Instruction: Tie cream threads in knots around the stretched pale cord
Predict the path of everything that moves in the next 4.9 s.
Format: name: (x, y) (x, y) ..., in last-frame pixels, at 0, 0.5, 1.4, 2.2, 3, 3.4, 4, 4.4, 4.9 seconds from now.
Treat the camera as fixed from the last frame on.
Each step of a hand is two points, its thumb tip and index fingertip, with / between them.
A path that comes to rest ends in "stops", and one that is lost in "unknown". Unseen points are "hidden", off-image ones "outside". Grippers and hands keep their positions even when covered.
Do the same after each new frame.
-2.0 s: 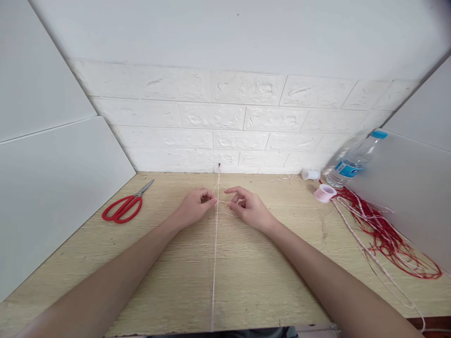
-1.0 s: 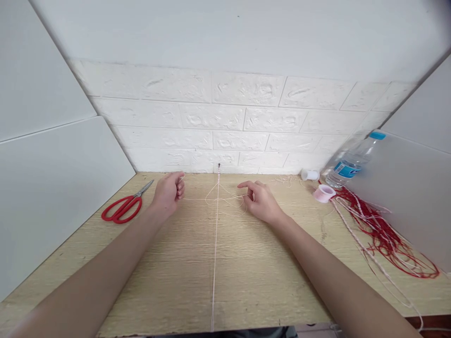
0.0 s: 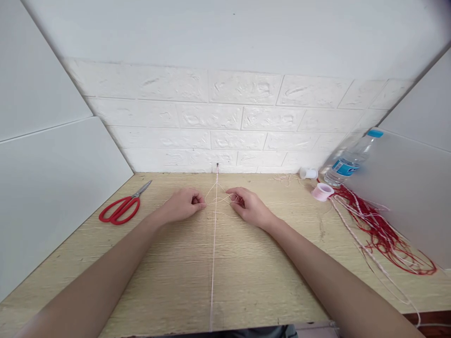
cream thread: (216, 199) (215, 199) (217, 200) (216, 198) (217, 197) (217, 198) (217, 196) (217, 192) (217, 189)
left hand: (205, 205)/(201, 208) (181, 204)/(176, 208) (205, 203)/(202, 204) (204, 203)/(203, 207) (210, 198)/(210, 198) (210, 199)/(207, 204) (205, 196)/(202, 201) (199, 194)/(197, 199) (192, 190)/(187, 197)
right hand: (235, 205)/(227, 193) (239, 204)/(231, 194) (239, 204)/(239, 204) (240, 201)/(235, 196) (232, 205)/(230, 198) (232, 205)/(233, 208) (239, 200)/(236, 196) (242, 200)/(239, 195) (245, 198)/(241, 195)

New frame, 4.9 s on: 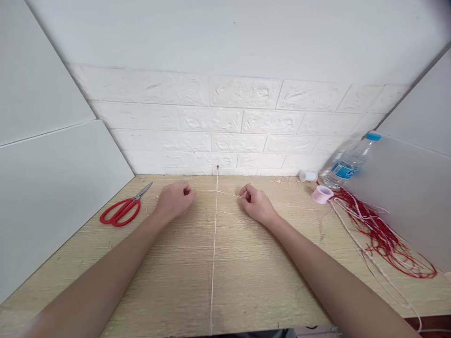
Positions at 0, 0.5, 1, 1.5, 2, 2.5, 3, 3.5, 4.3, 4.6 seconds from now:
left hand: (192, 192)/(188, 199) (189, 192)/(187, 196) (210, 192)/(213, 183) (214, 189)/(216, 184) (212, 188)/(214, 190) (213, 188)/(213, 192) (213, 187)/(210, 195) (214, 189)/(210, 199) stops
right hand: (245, 200)/(241, 197) (247, 198)/(244, 197) (232, 199)/(229, 187) (223, 192)/(218, 186) (225, 192)/(220, 186) (222, 189)/(219, 193) (222, 190)/(225, 194) stops

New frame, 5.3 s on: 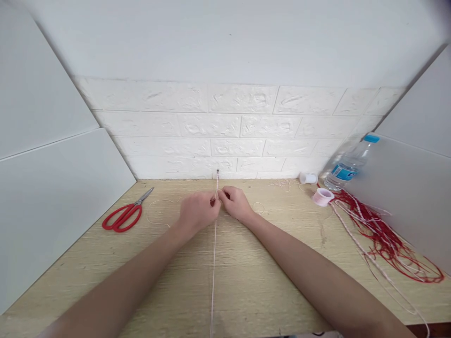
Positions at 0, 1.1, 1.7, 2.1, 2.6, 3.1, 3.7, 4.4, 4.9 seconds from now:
cream thread: (218, 193) (217, 204) (224, 205) (224, 215) (225, 216) (225, 222) (226, 211) (221, 211) (222, 211)
left hand: (216, 199)/(211, 208) (216, 209)/(223, 206) (206, 196)/(198, 209) (206, 197)/(195, 207) (208, 199)/(197, 209) (209, 200)/(198, 211) (209, 200)/(199, 211) (211, 202)/(200, 213) (212, 203)/(201, 214)
right hand: (221, 192)/(227, 202) (220, 214)/(221, 215) (242, 199)/(244, 208) (242, 219)/(238, 216) (243, 213)/(246, 216) (232, 239)/(226, 235) (243, 208)/(241, 205) (234, 223)/(227, 219) (238, 217)/(232, 212)

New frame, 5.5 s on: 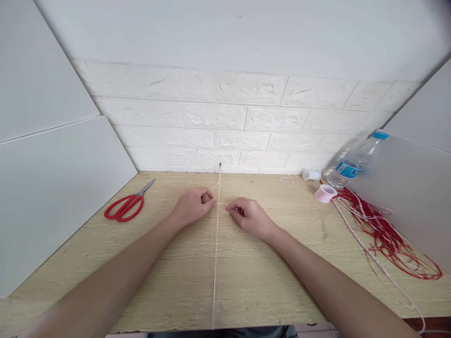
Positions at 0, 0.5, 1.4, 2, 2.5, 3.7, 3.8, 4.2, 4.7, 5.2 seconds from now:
cream thread: (221, 205) (221, 205) (219, 204) (220, 201) (220, 197) (221, 197) (221, 197) (225, 200) (227, 197) (226, 203)
left hand: (214, 200)/(212, 202) (218, 202)/(218, 199) (224, 212)/(219, 211) (217, 197)/(214, 201) (202, 178)/(202, 182) (197, 187)/(193, 179) (198, 188)/(196, 182) (202, 195)/(203, 194) stops
right hand: (234, 212)/(228, 212) (232, 212)/(223, 212) (232, 211)/(220, 211) (232, 209)/(226, 203) (246, 202)/(237, 195) (241, 197)/(245, 195) (241, 200)/(245, 199) (245, 207)/(247, 209) (248, 194)/(249, 188) (244, 203)/(243, 201)

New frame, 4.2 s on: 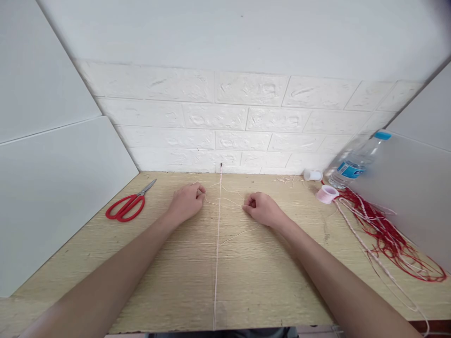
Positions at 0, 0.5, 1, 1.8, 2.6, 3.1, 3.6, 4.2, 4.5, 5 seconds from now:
left hand: (203, 195)/(204, 195) (204, 195)/(204, 195) (204, 195)/(204, 195) (219, 203)/(216, 206) (212, 195)/(208, 204) (210, 191)/(205, 201) (205, 188)/(204, 190) (210, 191)/(208, 196) (214, 195)/(212, 198) (216, 197)/(213, 201)
right hand: (246, 208)/(248, 210) (249, 194)/(250, 189) (246, 203)/(244, 202) (240, 210)/(243, 212) stops

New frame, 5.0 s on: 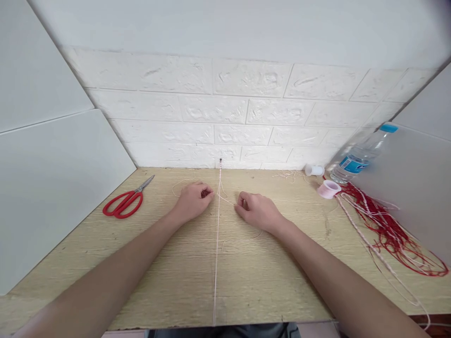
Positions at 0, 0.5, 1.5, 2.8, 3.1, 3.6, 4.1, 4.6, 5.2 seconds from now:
cream thread: (223, 197) (224, 198) (223, 198) (222, 197) (222, 196) (220, 195) (219, 194) (220, 190) (220, 187)
left hand: (215, 193)/(213, 197) (218, 197)/(216, 199) (216, 199)/(217, 198) (207, 201)/(204, 206) (205, 201)/(200, 205) (217, 193)/(215, 197) (213, 191)/(209, 198) (206, 189)/(205, 196) (201, 186)/(200, 192)
right hand: (239, 205)/(243, 209) (238, 206)/(243, 209) (238, 206)/(243, 209) (242, 203)/(246, 208) (243, 204)/(246, 207) (229, 217)/(221, 202) (228, 211)/(221, 199) (233, 204)/(226, 197) (236, 200)/(231, 193)

